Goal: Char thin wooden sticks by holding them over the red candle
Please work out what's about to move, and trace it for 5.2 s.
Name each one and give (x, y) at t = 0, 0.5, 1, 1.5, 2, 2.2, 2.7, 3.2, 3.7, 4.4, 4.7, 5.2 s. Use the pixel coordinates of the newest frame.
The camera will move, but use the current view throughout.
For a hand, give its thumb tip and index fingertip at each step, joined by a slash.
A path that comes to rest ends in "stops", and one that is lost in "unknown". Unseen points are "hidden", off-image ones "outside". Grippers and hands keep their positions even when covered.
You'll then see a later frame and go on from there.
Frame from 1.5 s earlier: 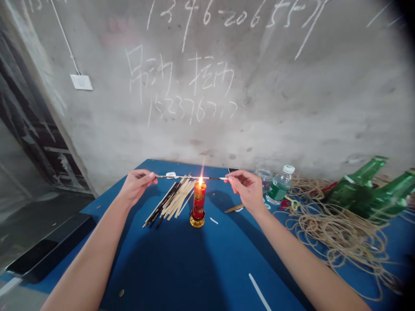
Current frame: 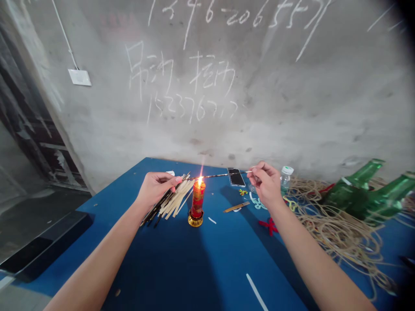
thin partly charred wooden stick: (214, 175) (214, 176) (200, 177) (185, 175) (175, 174) (175, 173) (173, 171) stops
left hand: (181, 178)/(178, 186) (179, 180)/(177, 184) (164, 177)/(162, 179) (150, 172)/(144, 179) (140, 169)/(135, 177) (140, 168)/(136, 177) (136, 167)/(133, 174) (133, 167)/(129, 176) (133, 167)/(131, 175) stops
right hand: (251, 168)/(256, 172) (250, 170)/(255, 172) (239, 174)/(238, 176) (225, 177)/(222, 177) (216, 181)/(211, 178) (215, 178)/(211, 176) (211, 176)/(210, 176) (209, 177)/(207, 177) (211, 176)/(209, 176) (223, 170)/(221, 168) (227, 168)/(226, 166) (229, 168)/(227, 166)

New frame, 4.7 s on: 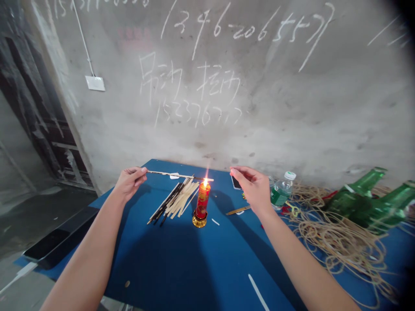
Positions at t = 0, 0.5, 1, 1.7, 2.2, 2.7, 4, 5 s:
thin partly charred wooden stick: (180, 175) (179, 174) (178, 175) (176, 175) (180, 174) (207, 179) (221, 179) (223, 182)
left hand: (147, 169)/(145, 176) (146, 169)/(144, 175) (146, 169)/(144, 175) (144, 169)/(141, 175) (148, 168)/(147, 173) (172, 174)/(170, 171) (189, 180)/(190, 176) (194, 180)/(194, 176)
right hand: (233, 171)/(231, 169) (235, 171)/(233, 169) (235, 170)/(233, 169) (236, 170)/(235, 168) (238, 169)/(236, 167) (252, 165)/(244, 166) (252, 182)/(251, 182) (243, 188)/(243, 188)

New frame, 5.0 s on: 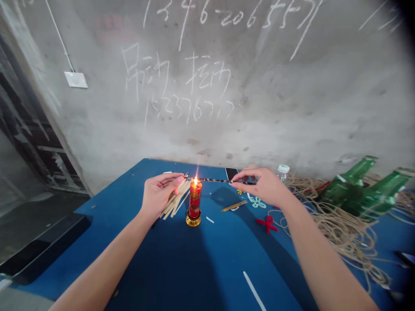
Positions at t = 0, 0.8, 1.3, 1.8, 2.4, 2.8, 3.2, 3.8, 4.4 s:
thin partly charred wooden stick: (213, 180) (215, 177) (216, 178) (215, 179) (211, 179) (209, 179) (208, 179) (206, 178) (203, 178)
left hand: (182, 179)/(182, 175) (183, 181)/(184, 176) (185, 183)/(186, 178) (184, 182)/(185, 177) (182, 180)/(181, 177) (180, 178)/(179, 175) (178, 177)/(177, 175) (176, 177)/(174, 174) (171, 174)/(168, 172)
right hand: (233, 185)/(234, 185) (236, 182)/(234, 180) (237, 183)/(234, 182) (235, 184)/(233, 183) (229, 185)/(226, 184) (226, 184)/(223, 183) (227, 183)/(225, 183) (229, 182)/(227, 183) (231, 183)/(229, 183)

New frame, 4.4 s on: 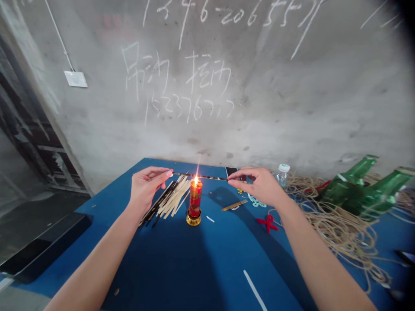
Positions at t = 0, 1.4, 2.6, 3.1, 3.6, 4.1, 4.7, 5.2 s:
thin partly charred wooden stick: (204, 177) (198, 177) (195, 177) (190, 177) (187, 177) (185, 177) (182, 176) (178, 175)
left hand: (171, 174)/(169, 171) (163, 174)/(160, 172) (157, 175)/(155, 173) (153, 174)/(151, 172) (149, 173)/(146, 172) (147, 175)/(144, 173) (142, 173)/(139, 172) (139, 172)/(135, 171)
right hand: (232, 182)/(229, 182) (236, 183)/(233, 182) (233, 182)/(231, 183) (228, 183)/(227, 183) (225, 183)/(224, 183) (224, 183)/(223, 184) (221, 183)/(220, 184) (219, 183)/(216, 183)

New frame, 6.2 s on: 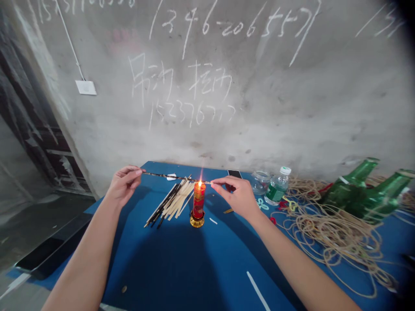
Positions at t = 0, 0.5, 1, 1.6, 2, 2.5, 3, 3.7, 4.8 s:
thin partly charred wooden stick: (177, 178) (176, 177) (176, 176) (190, 174) (207, 180) (211, 181) (208, 182) (211, 181) (205, 181)
left hand: (141, 173)/(138, 171) (140, 172)/(136, 171) (141, 171)/(139, 170) (153, 171)/(150, 170) (171, 177)/(168, 175) (177, 180)/(174, 178) (175, 179)/(172, 177) (177, 180)/(174, 177) (172, 176)/(169, 174)
right hand: (215, 185)/(212, 185) (213, 185)/(210, 185) (215, 184)/(211, 184) (228, 177)/(227, 180) (239, 178)/(237, 180) (243, 182)/(241, 180) (240, 183)/(239, 184) (242, 182)/(241, 182) (236, 181)/(236, 186)

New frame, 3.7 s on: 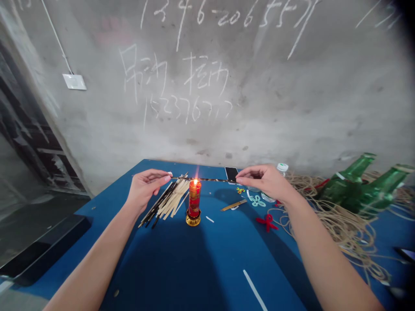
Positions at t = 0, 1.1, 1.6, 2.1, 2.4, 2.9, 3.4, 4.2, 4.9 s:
thin partly charred wooden stick: (206, 180) (200, 179) (207, 177) (215, 178) (217, 179) (219, 179) (219, 179) (210, 176) (199, 177)
left hand: (170, 179)/(167, 176) (165, 175)/(162, 173) (171, 176)/(168, 173) (183, 177)/(181, 174) (184, 180)/(184, 176) (184, 181)/(184, 178) (184, 182)/(185, 178) (178, 178)/(176, 174) (165, 175)/(162, 168)
right hand: (238, 180)/(237, 180) (232, 179)/(232, 184) (241, 177)/(239, 177) (245, 182)/(243, 183) (249, 182)/(247, 183) (252, 180)/(250, 182) (251, 180)/(249, 182) (240, 178)/(239, 183) (238, 176)/(240, 189)

